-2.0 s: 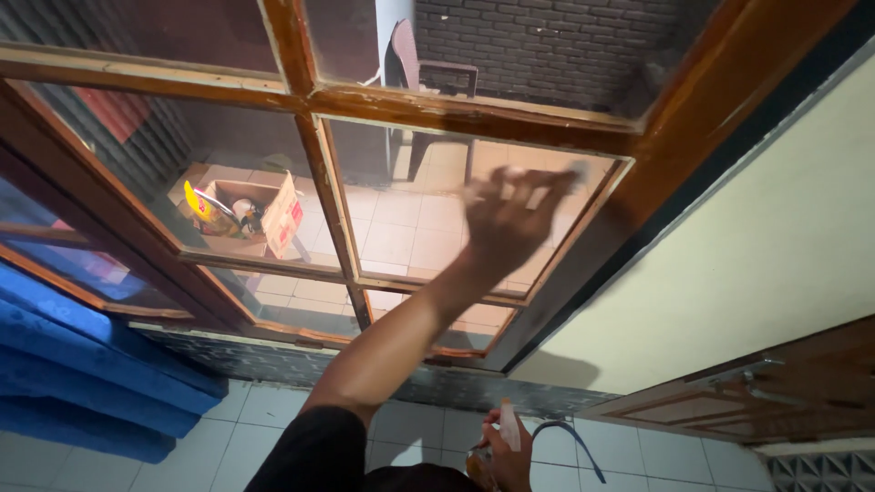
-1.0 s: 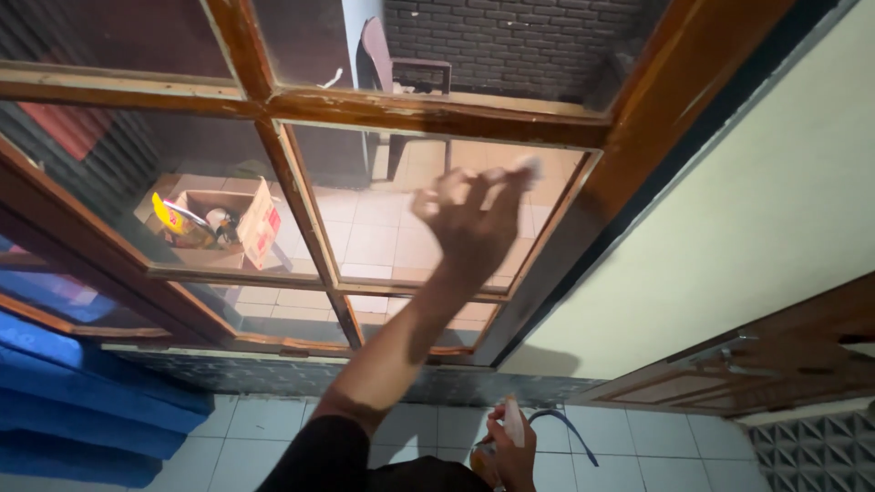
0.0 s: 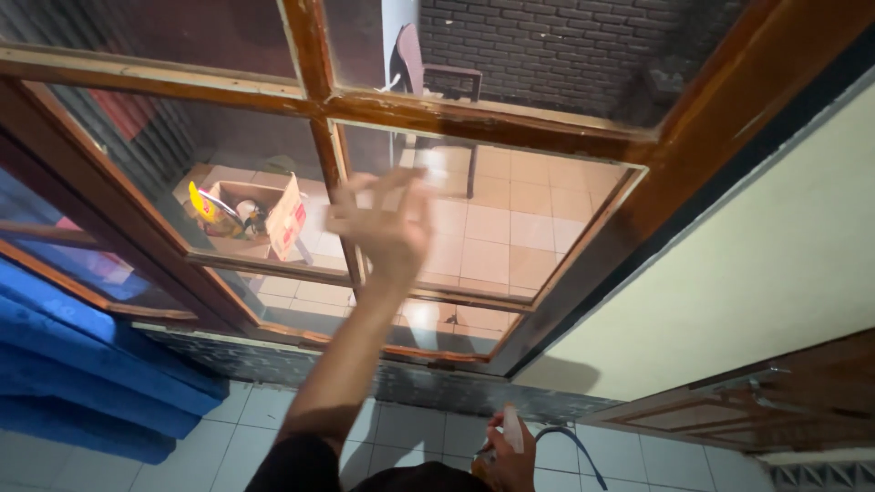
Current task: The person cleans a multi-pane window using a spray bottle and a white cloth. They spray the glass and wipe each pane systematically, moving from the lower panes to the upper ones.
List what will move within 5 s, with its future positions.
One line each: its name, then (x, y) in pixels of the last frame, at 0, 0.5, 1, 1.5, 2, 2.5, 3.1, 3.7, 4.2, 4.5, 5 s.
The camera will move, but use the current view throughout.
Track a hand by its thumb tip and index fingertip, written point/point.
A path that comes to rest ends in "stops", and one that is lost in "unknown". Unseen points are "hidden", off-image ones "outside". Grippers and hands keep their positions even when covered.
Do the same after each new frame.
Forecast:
small white cloth: (432, 168) (601, 195) (361, 168) (612, 203) (382, 167) (532, 189) (457, 183) (498, 206) (539, 211) (369, 195) (532, 227)
left hand: (413, 181)/(424, 181) (591, 195)/(587, 197) (353, 181)/(358, 175) (585, 206)/(602, 204) (373, 185)/(377, 180) (493, 197)/(512, 199) (450, 198)/(449, 196) (479, 217)/(488, 211) (515, 216)/(526, 218) (358, 207)/(365, 206) (525, 225)/(512, 240)

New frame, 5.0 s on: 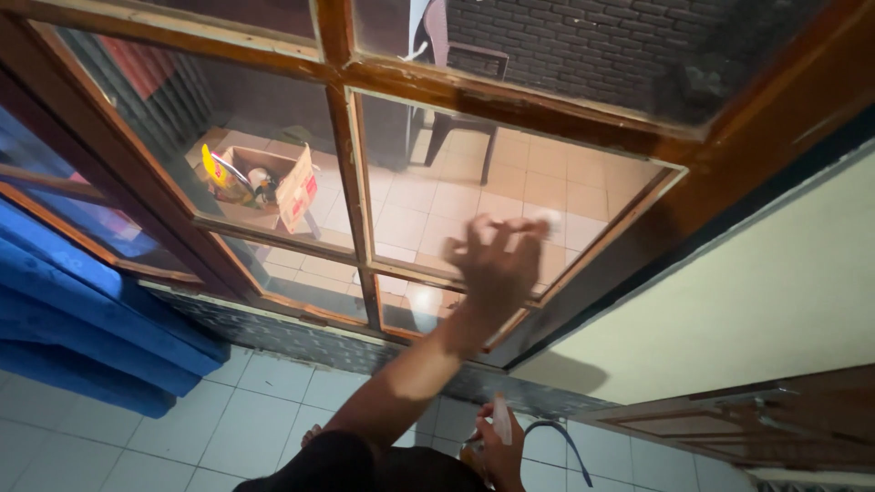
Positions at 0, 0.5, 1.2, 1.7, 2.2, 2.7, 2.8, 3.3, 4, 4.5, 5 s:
small white cloth: (550, 221) (528, 218) (488, 217) (545, 221) (377, 185) (614, 232) (591, 233) (375, 169) (591, 225) (372, 169) (634, 211)
clear spray bottle: (488, 439) (498, 446) (503, 445) (511, 450) (489, 442) (505, 451) (507, 451) (488, 431) (495, 401) (475, 396) (495, 421)
left hand: (542, 219)/(527, 234) (501, 231)/(509, 246) (471, 234)/(486, 236) (527, 218)/(518, 243) (369, 199)/(375, 196) (591, 231)/(608, 232) (587, 222)/(585, 226) (361, 178)/(372, 182) (582, 213)/(583, 220) (359, 178)/(368, 180) (630, 204)/(621, 207)
right hand: (480, 416)/(482, 410) (490, 426)/(491, 421) (492, 421)/(494, 418) (502, 427)/(504, 422) (482, 418)/(482, 415) (496, 430)/(498, 427) (499, 430)/(500, 428) (480, 408)/(479, 405) (485, 381)/(483, 377) (458, 379)/(462, 369) (482, 400)/(483, 396)

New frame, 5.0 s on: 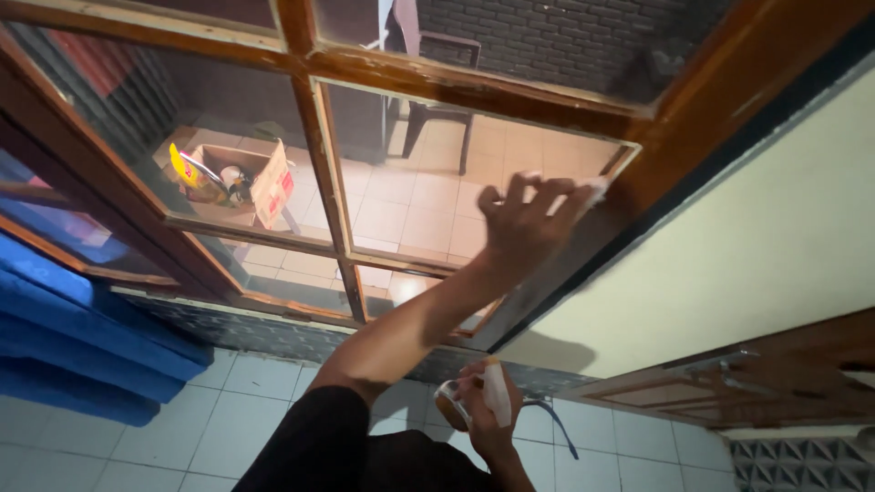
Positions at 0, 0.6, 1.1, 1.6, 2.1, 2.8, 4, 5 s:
small white cloth: (596, 189) (308, 391) (472, 268) (539, 231) (347, 190) (552, 225) (520, 235) (459, 212)
clear spray bottle: (479, 398) (466, 381) (458, 409) (512, 412) (468, 386) (489, 389) (480, 373) (502, 390)
left hand: (593, 182)/(584, 185) (311, 401)/(307, 398) (471, 273)/(470, 265) (528, 230)/(534, 227) (333, 195)/(347, 197) (536, 225)/(549, 227) (512, 240)/(509, 241) (450, 216)/(447, 214)
right hand: (465, 379)/(466, 375) (454, 367)/(458, 355) (451, 392)/(454, 389) (500, 397)/(502, 393) (457, 372)/(459, 371) (480, 371)/(481, 372) (472, 357)/(473, 358) (494, 374)/(495, 369)

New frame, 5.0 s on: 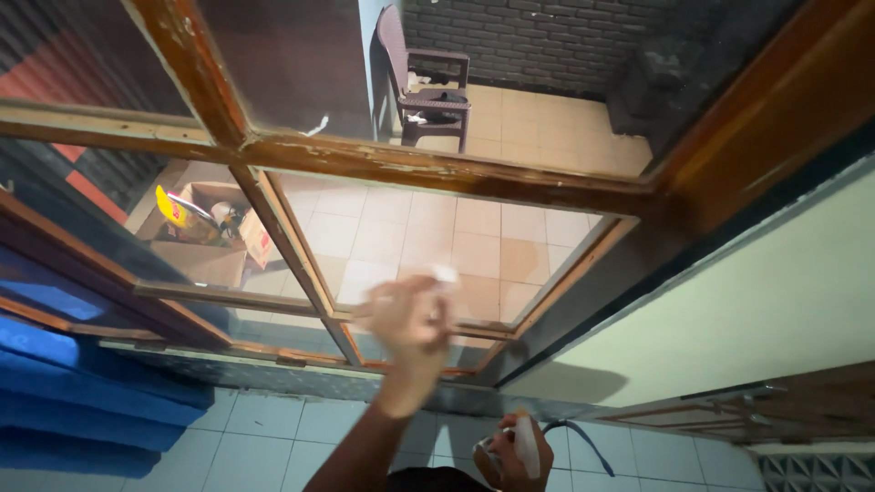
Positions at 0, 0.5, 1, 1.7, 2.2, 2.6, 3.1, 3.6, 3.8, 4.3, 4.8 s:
small white cloth: (444, 277) (368, 269) (402, 271) (350, 296) (451, 301) (500, 321) (336, 301) (515, 323) (459, 318) (349, 311) (499, 320)
clear spray bottle: (509, 452) (520, 455) (506, 456) (502, 444) (502, 445) (510, 445) (500, 440) (525, 451) (526, 454) (505, 453) (530, 456)
left hand: (435, 283)/(432, 281) (362, 271)/(364, 273) (391, 281)/(396, 272) (341, 298)/(345, 300) (437, 315)/(440, 303) (497, 327)/(493, 315) (328, 303)/(338, 311) (514, 328)/(510, 326) (450, 318)/(449, 326) (346, 316)/(356, 320) (491, 320)/(488, 315)
right hand: (499, 435)/(500, 427) (509, 437)/(511, 431) (497, 436)/(498, 431) (493, 424)/(491, 424) (492, 427)/(493, 421) (499, 428)/(502, 421) (491, 422)/(490, 417) (514, 433)/(515, 431) (509, 438)/(513, 436) (494, 433)/(495, 427) (519, 440)/(520, 435)

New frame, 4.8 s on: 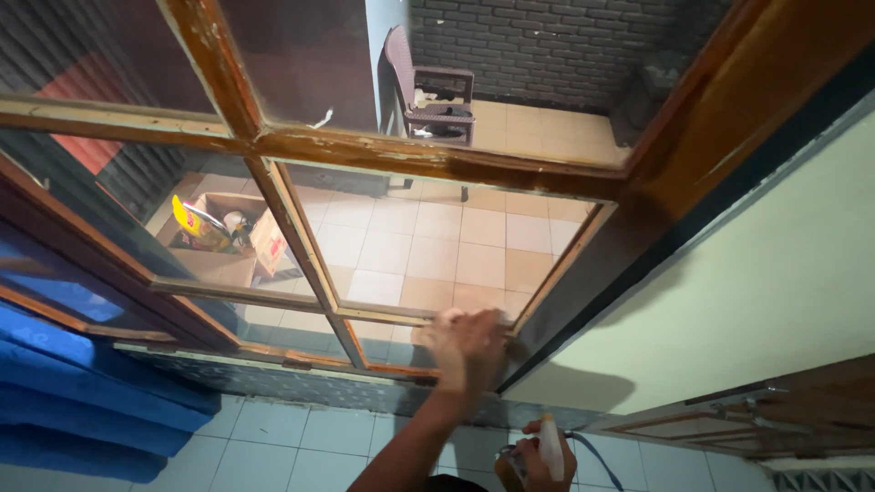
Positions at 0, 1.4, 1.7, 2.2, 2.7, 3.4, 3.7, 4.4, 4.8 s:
small white cloth: (500, 318) (391, 288) (377, 283) (541, 302) (332, 269) (556, 284) (368, 243) (558, 273) (478, 344)
clear spray bottle: (532, 456) (526, 452) (516, 450) (543, 454) (521, 438) (540, 447) (538, 439) (551, 445) (542, 447)
left hand: (492, 318)/(490, 314) (382, 294)/(386, 299) (368, 287)/(377, 290) (521, 305)/(539, 304) (323, 272)/(338, 282) (541, 285)/(550, 287) (359, 251)/(371, 252) (528, 269)/(548, 270) (470, 347)/(476, 346)
right hand: (521, 440)/(522, 435) (518, 429)/(519, 433) (508, 428)/(512, 425) (550, 420)/(539, 430) (507, 417)/(512, 422) (536, 431)/(533, 432) (527, 423)/(527, 424) (541, 435)/(540, 428) (529, 431)/(529, 433)

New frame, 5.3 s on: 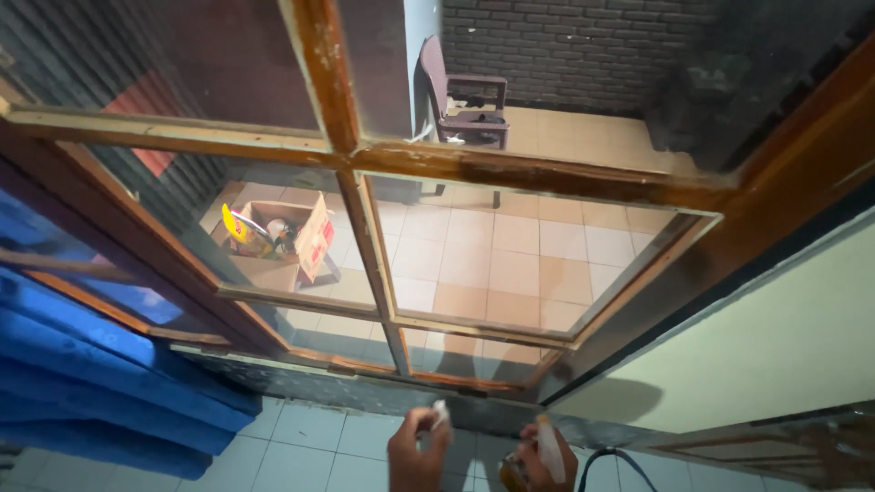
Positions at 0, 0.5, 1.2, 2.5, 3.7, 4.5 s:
small white cloth: (440, 413) (495, 412) (427, 413) (225, 374) (167, 348) (191, 354)
clear spray bottle: (533, 459) (543, 461) (493, 450) (288, 408) (110, 315) (242, 350)
left hand: (443, 421)/(443, 417) (498, 418)/(495, 397) (428, 423)/(423, 400) (221, 378)/(232, 376) (160, 352)/(178, 350) (182, 355)/(203, 347)
right hand: (522, 441)/(522, 435) (544, 419)/(529, 438) (479, 433)/(479, 427) (278, 396)/(276, 407) (98, 295)/(106, 294) (251, 328)/(252, 329)

